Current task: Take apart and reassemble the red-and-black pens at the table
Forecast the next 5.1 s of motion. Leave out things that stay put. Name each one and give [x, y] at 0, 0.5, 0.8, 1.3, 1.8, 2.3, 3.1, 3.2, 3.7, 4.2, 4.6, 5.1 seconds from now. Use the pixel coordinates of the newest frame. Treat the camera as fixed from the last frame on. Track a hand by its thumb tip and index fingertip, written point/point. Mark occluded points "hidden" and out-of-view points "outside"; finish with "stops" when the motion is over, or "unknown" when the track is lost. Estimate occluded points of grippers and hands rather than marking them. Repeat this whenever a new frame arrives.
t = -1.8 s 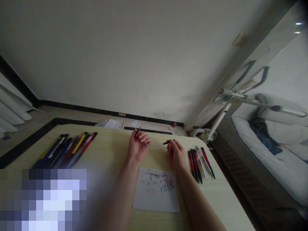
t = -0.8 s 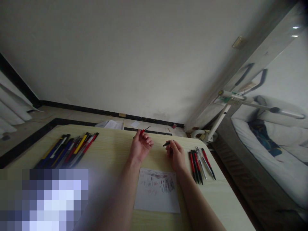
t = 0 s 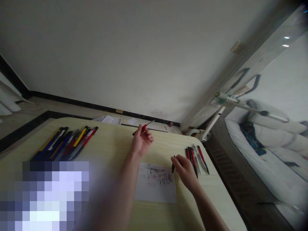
red pen barrel with ink refill: [143, 128] [144, 128] [145, 128] [145, 129] [146, 128] [147, 128] [147, 130] [146, 129] [144, 133] [152, 139] [161, 145] [166, 149]
black pen grip section: [173, 167] [172, 175] [172, 177] [171, 170] [172, 161] [172, 154] [171, 157] stops
scribbled sheet of white paper: [156, 183] [156, 183] [156, 183] [155, 181] [158, 171] [160, 167] [166, 166] stops
left hand: [142, 125]/[145, 129] [143, 125]/[146, 130] [143, 125]/[147, 130] [144, 125]/[147, 130] [144, 126]/[147, 130] [145, 126]/[148, 131] [146, 127]/[149, 132] [146, 127]/[148, 132] [143, 131]/[146, 136] [151, 137]/[154, 143] [161, 142]/[165, 149] [164, 145]/[166, 156]
right hand: [172, 158]/[176, 167] [170, 169]/[177, 178] [171, 171]/[176, 179] [170, 169]/[174, 176] [170, 159]/[173, 164] [170, 154]/[174, 160] [175, 159]/[177, 164] [175, 165]/[175, 166] [171, 173]/[171, 169] [170, 148]/[169, 146] [171, 150]/[170, 146] [170, 153]/[168, 151]

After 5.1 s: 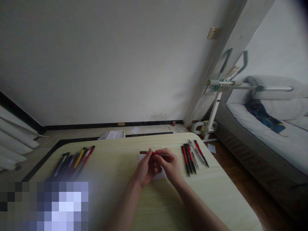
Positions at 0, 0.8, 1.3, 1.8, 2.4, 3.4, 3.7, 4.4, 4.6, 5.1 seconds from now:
red pen barrel with ink refill: [154, 153] [159, 152] [150, 157] [150, 158] [147, 153] [143, 154] [142, 154] [143, 153] stops
left hand: [152, 149]/[156, 160] [161, 161]/[162, 151] [151, 160]/[153, 155] [152, 160]/[154, 156] [148, 157]/[149, 155] [144, 155]/[144, 154] [143, 155]/[143, 154] [145, 157]/[145, 153] stops
right hand: [157, 157]/[156, 154] [160, 154]/[160, 155] [160, 155]/[160, 152] [159, 156]/[159, 155] [171, 150]/[170, 154] unknown

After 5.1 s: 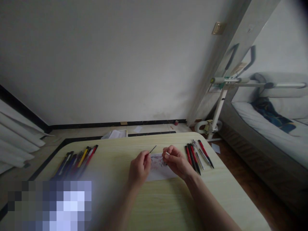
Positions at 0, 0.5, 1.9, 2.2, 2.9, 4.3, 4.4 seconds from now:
red pen barrel with ink refill: [148, 154] [152, 156] [153, 158] [153, 158] [150, 159] [143, 158] [143, 159]
left hand: [149, 157]/[150, 154] [153, 159]/[154, 157] [155, 160]/[157, 158] [155, 160]/[156, 157] [153, 161]/[155, 156] [147, 160]/[148, 157] [147, 160]/[149, 157]
right hand: [167, 157]/[171, 155] [162, 154]/[162, 151] [162, 154]/[162, 155] [161, 154]/[162, 155] [155, 155]/[156, 155] [147, 157]/[146, 157] [147, 157]/[146, 157]

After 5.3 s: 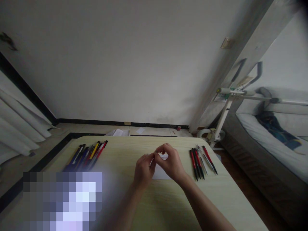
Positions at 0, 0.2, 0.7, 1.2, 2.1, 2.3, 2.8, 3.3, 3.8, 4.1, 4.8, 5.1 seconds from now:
red pen barrel with ink refill: [153, 157] [153, 157] [153, 157] [152, 158] [153, 158] [153, 158] [153, 158] [152, 158] [152, 158] [155, 156] [154, 154] [149, 151]
left hand: [157, 159]/[158, 157] [156, 159]/[158, 157] [157, 159]/[158, 158] [157, 159]/[157, 158] [157, 160]/[157, 158] [156, 160]/[157, 159] [157, 160]/[157, 159] [157, 159]/[157, 158] [156, 159]/[157, 158] [156, 158]/[157, 157] [155, 157]/[157, 154] [151, 154]/[152, 150]
right hand: [158, 155]/[157, 155] [158, 155]/[157, 155] [158, 155]/[157, 155] [158, 156]/[157, 156] [158, 154]/[157, 154] [158, 155]/[157, 155] [158, 155]/[157, 155] [158, 156]/[157, 155] [157, 156]/[156, 155] [160, 154]/[159, 153] [169, 152]/[169, 153] [173, 152]/[173, 154]

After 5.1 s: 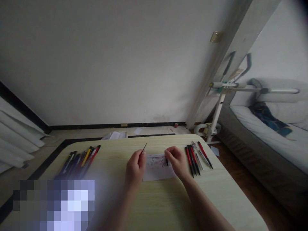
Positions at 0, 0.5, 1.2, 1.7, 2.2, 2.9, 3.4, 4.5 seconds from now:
red pen barrel with ink refill: [142, 153] [147, 155] [150, 153] [150, 153] [149, 153] [150, 154] [150, 154] [146, 153]
left hand: [144, 156]/[145, 152] [147, 157]/[148, 153] [149, 157]/[149, 157] [149, 157]/[148, 156] [149, 157]/[148, 157] [149, 157]/[148, 157] [148, 157]/[148, 157] [148, 156]/[148, 154]
right hand: [166, 151]/[166, 154] [172, 160]/[169, 158] [175, 177]/[171, 170] [177, 181]/[172, 170] [180, 181]/[177, 176] [170, 178]/[178, 178] [173, 178]/[180, 178] [161, 157]/[162, 163]

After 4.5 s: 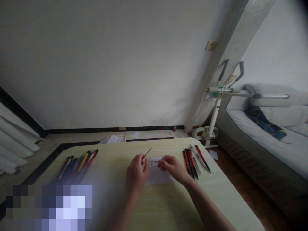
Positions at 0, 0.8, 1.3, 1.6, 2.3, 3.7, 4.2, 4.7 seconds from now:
red pen barrel with ink refill: [144, 157] [156, 164] [158, 167] [159, 167] [159, 166] [164, 161] stops
left hand: [147, 160]/[146, 157] [157, 168]/[159, 163] [159, 170]/[161, 164] [160, 171]/[162, 165] [159, 170]/[159, 165] [156, 169]/[154, 174] [157, 168]/[155, 173] [156, 167]/[159, 165]
right hand: [160, 161]/[160, 167] [164, 160]/[163, 157] [164, 161]/[165, 161] [163, 164]/[164, 163] [164, 162]/[163, 164] [177, 152]/[178, 154] stops

